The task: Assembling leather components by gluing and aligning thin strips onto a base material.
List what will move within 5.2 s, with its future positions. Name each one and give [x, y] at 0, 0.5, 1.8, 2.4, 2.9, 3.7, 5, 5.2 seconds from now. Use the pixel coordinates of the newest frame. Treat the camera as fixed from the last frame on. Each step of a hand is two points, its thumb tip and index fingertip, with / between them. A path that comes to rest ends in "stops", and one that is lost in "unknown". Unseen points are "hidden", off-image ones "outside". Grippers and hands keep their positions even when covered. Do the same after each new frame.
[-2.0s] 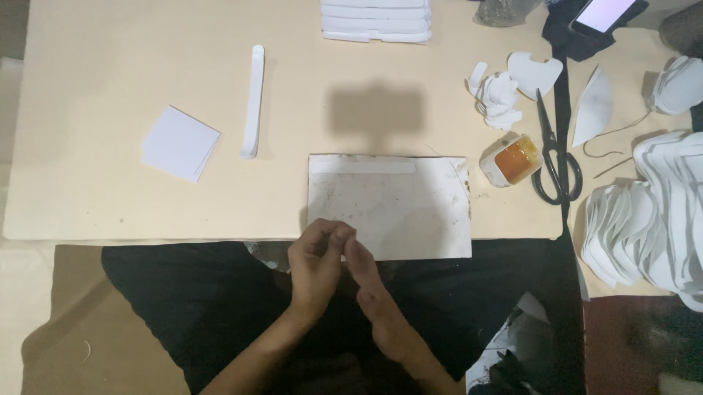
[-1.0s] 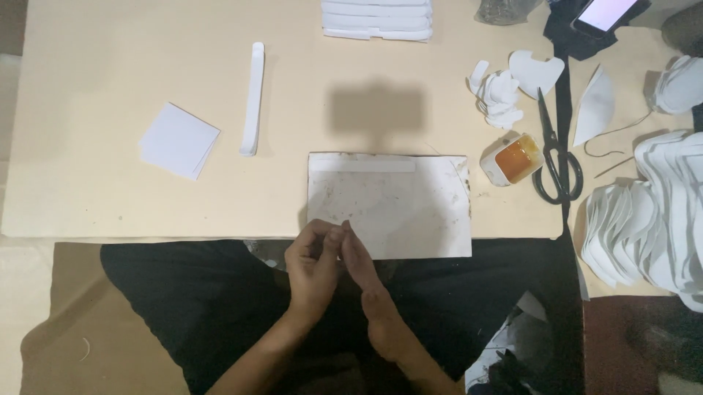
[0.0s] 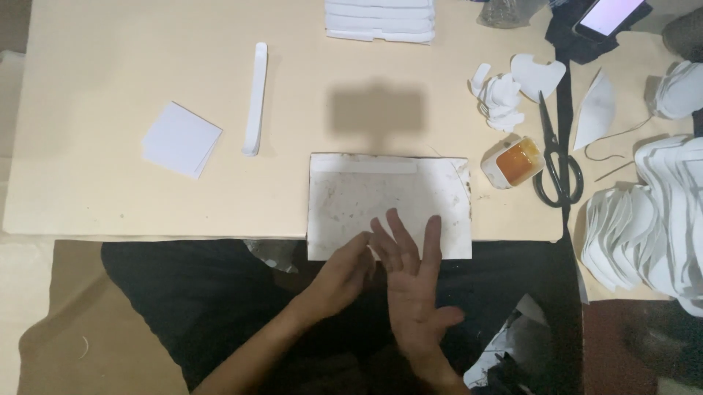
thin white strip with rounded ends: [364, 166] [364, 166] [366, 100] stops
white rectangular card: [181, 139] [181, 139] [146, 129] [365, 210] [367, 239] [377, 233] [135, 201] [212, 217]
thin translucent square sheet: hidden hidden hidden hidden hidden hidden [445, 135] [333, 112]
left hand: [377, 258]/[390, 236] [388, 280]/[390, 282] [136, 137]/[109, 135] [359, 242]/[369, 207] [353, 263]/[356, 245] [362, 246]/[361, 249] [131, 207]/[144, 198] [189, 213]/[186, 200]
right hand: [451, 300]/[420, 219] [392, 298]/[389, 203] [361, 104]/[365, 74] [355, 233]/[364, 210] [360, 264]/[361, 252] [400, 230]/[396, 230] [448, 144]/[453, 128] [361, 115]/[365, 103]

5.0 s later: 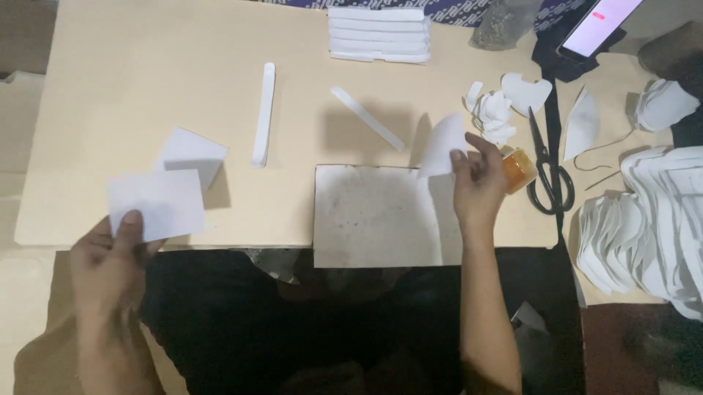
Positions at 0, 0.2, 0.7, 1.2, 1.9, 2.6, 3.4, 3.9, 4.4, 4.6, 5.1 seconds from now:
white rectangular card: [156, 205] [229, 219] [340, 218] [378, 231] [403, 223] [392, 217] [403, 225] [397, 240] [409, 223] stops
thin translucent square sheet: [443, 147] [338, 126] [330, 138] stops
left hand: [148, 212]/[160, 205] [203, 219]/[200, 206] [317, 210]/[317, 200] [328, 205]/[349, 212] [395, 208]/[401, 193] [392, 248]/[393, 191] [401, 224]/[390, 196] [419, 220]/[404, 221] [402, 204]/[393, 184] [390, 212]/[390, 180] [403, 252]/[397, 194]
right hand: [446, 155]/[450, 140] [364, 129]/[368, 118] [409, 178]/[370, 190] [406, 237]/[394, 233] [480, 174]/[507, 165] [522, 195]/[522, 195] [519, 199]/[521, 199] [497, 271]/[473, 241] [453, 236]/[445, 209] [448, 233]/[442, 206] [470, 236]/[481, 205]

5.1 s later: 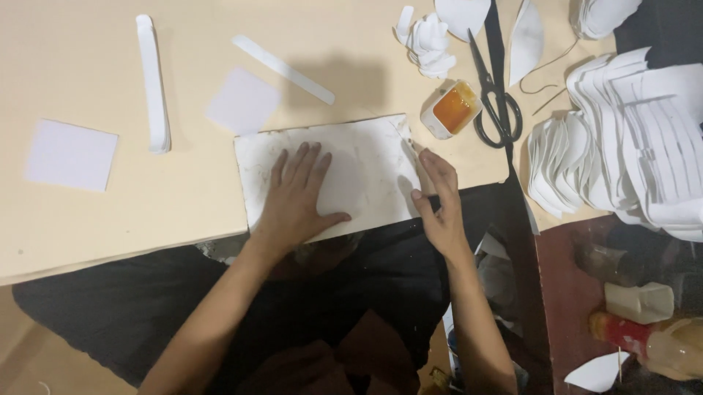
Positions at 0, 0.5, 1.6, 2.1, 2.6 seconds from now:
white rectangular card: [346, 184] [356, 196] [398, 195] [396, 192] [400, 190]
left hand: [350, 218]/[332, 155] [341, 202]/[325, 165] [407, 228]/[400, 175] stops
right hand: [416, 190]/[422, 154] [379, 205]/[407, 158] [422, 197]/[458, 161] [425, 196]/[457, 166] [432, 189]/[417, 168]

